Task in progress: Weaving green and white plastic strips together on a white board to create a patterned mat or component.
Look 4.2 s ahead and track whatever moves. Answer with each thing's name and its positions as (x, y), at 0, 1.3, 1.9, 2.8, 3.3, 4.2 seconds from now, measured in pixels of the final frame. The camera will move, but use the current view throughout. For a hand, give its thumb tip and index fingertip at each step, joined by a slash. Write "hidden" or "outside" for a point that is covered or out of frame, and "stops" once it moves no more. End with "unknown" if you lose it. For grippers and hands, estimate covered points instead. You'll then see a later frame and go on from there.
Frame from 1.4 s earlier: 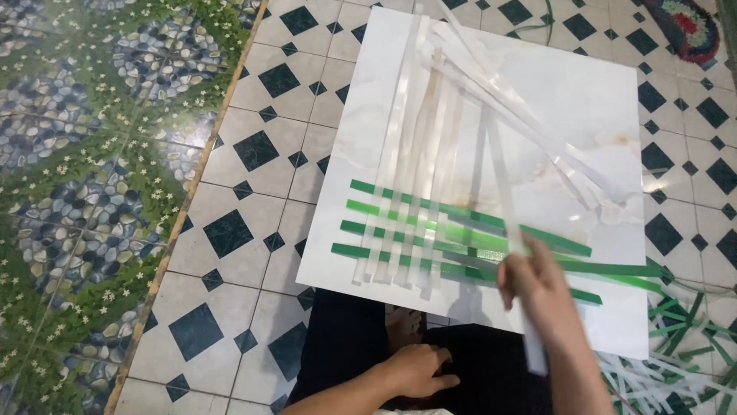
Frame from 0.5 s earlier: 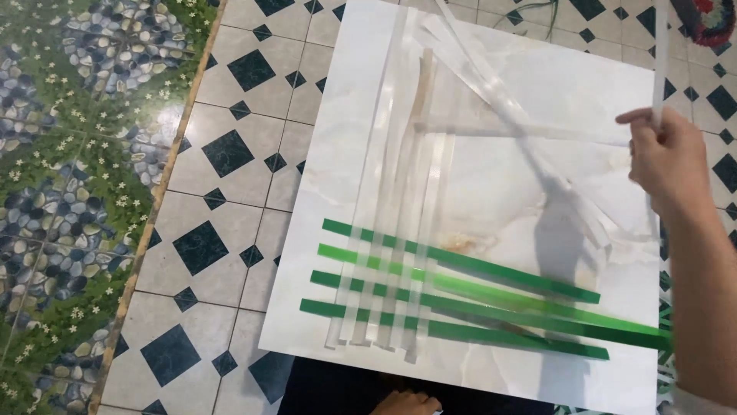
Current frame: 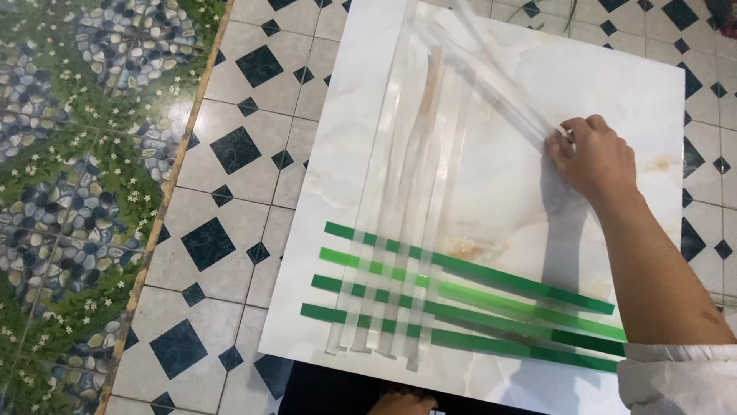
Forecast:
translucent white plastic strip: (524, 92) (624, 220) stops
translucent white plastic strip: hidden hidden outside outside (660, 288) (511, 164)
left hand: outside/(430, 409) outside outside outside (452, 348)/(434, 312) (451, 309)/(447, 264)

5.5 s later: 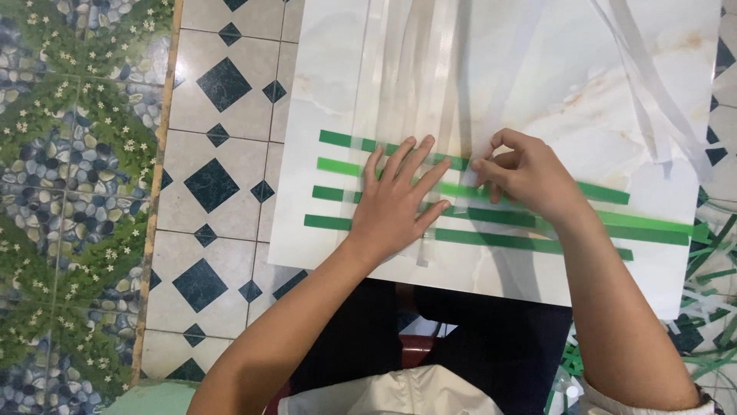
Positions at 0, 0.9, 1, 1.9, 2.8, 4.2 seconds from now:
translucent white plastic strip: (507, 75) (523, 97) (520, 97) (525, 121) (497, 124) (467, 122)
left hand: (449, 203)/(450, 162) (450, 203)/(450, 163) (450, 204)/(450, 163) (458, 253)/(451, 159) (457, 255)/(450, 162) (444, 229)/(443, 153)
right hand: (469, 168)/(479, 164) (478, 195)/(484, 189) (479, 191)/(484, 191) (496, 175)/(501, 178) (486, 189)/(503, 176) (433, 274)/(464, 154)

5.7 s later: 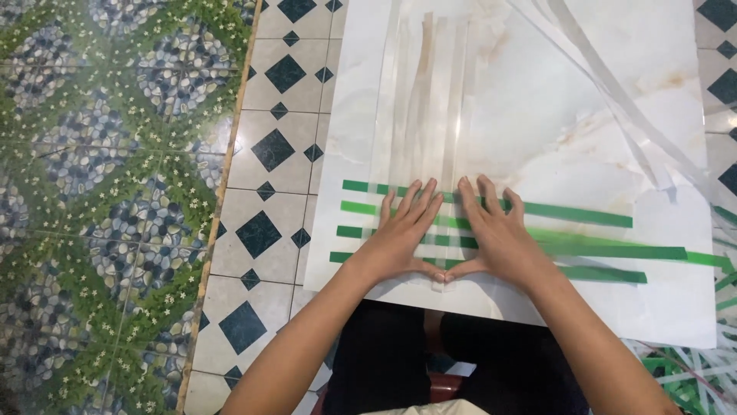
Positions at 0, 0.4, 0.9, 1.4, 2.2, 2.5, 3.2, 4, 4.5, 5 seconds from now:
right hand: (442, 285)/(460, 182) (434, 280)/(451, 177) (436, 291)/(460, 173) (611, 369)/(592, 379) (565, 307)/(592, 296) (565, 310)/(589, 300) (564, 312)/(581, 303) (563, 314)/(574, 307) (568, 312)/(578, 307) (581, 316)/(590, 306)

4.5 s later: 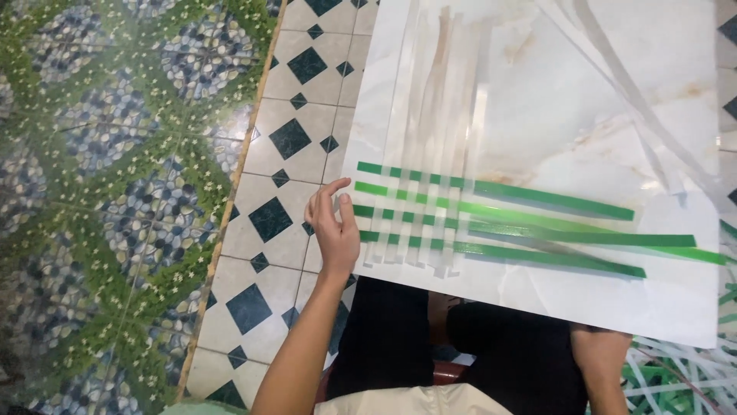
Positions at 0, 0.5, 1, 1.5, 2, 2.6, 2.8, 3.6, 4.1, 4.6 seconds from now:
translucent white plastic strip: (628, 86) (628, 86) (628, 86) (628, 86) (628, 86) (628, 86) (628, 86) (635, 89) outside (716, 188)
left hand: (343, 196)/(348, 181) (344, 202)/(351, 191) (346, 204)/(352, 194) (343, 201)/(353, 192) (339, 198)/(350, 188) (340, 197)/(351, 186) (339, 196)/(351, 186) (342, 190)/(349, 181) (344, 191)/(351, 182) (356, 229)/(368, 217)
right hand: (573, 311)/(583, 307) (586, 314)/(596, 306) (577, 313)/(591, 293) (584, 323)/(574, 316) (571, 325)/(578, 311) (584, 317)/(585, 305) (610, 320)/(613, 326) (678, 132)/(681, 131) outside (651, 294)/(630, 286)

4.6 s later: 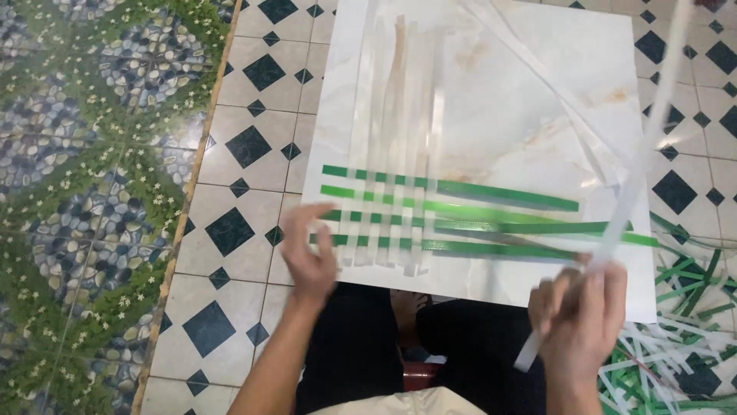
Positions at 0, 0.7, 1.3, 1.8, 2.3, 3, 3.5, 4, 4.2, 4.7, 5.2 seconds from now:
translucent white plastic strip: (639, 167) (591, 249) (596, 233) (574, 208) (554, 82) (488, 83) (479, 91) (481, 104) (485, 108) (506, 111) (482, 117)
left hand: (322, 225)/(334, 213) (505, 340)/(510, 325) (506, 332)/(512, 328) (499, 301)/(505, 294) (449, 207)/(444, 179) (435, 205)/(439, 187) (433, 206)/(440, 187) (429, 203)/(439, 187) (438, 212)/(440, 187) (448, 229)/(439, 186) (449, 228)/(439, 186)
right hand: (594, 265)/(577, 261) (560, 311)/(585, 287) unknown

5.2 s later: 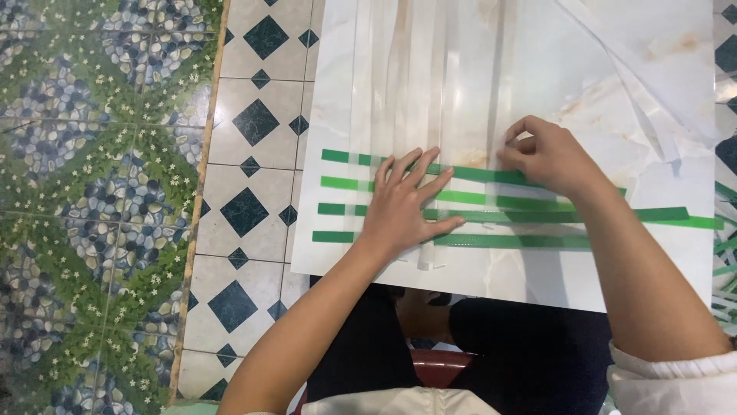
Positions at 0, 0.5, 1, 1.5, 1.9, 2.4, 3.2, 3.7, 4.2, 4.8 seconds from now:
translucent white plastic strip: (507, 86) (495, 89) (490, 95) (489, 102) (479, 115) (462, 116) (469, 103) (476, 111) (465, 116) (471, 116)
left hand: (465, 222)/(454, 173) (466, 222)/(453, 172) (469, 222)/(452, 173) (441, 197)/(455, 171) (438, 199)/(454, 170) (435, 200)/(450, 175) (447, 248)/(438, 166) (442, 252)/(436, 171) (444, 255)/(445, 174) (445, 253)/(455, 183)
right hand: (500, 157)/(507, 150) (490, 152)/(492, 151) (490, 159)/(487, 159) (471, 199)/(489, 132) (463, 262)/(466, 147) (455, 272)/(449, 156) (455, 275)/(460, 156) (448, 276)/(460, 157) (458, 276)/(457, 152) (459, 276)/(464, 150)

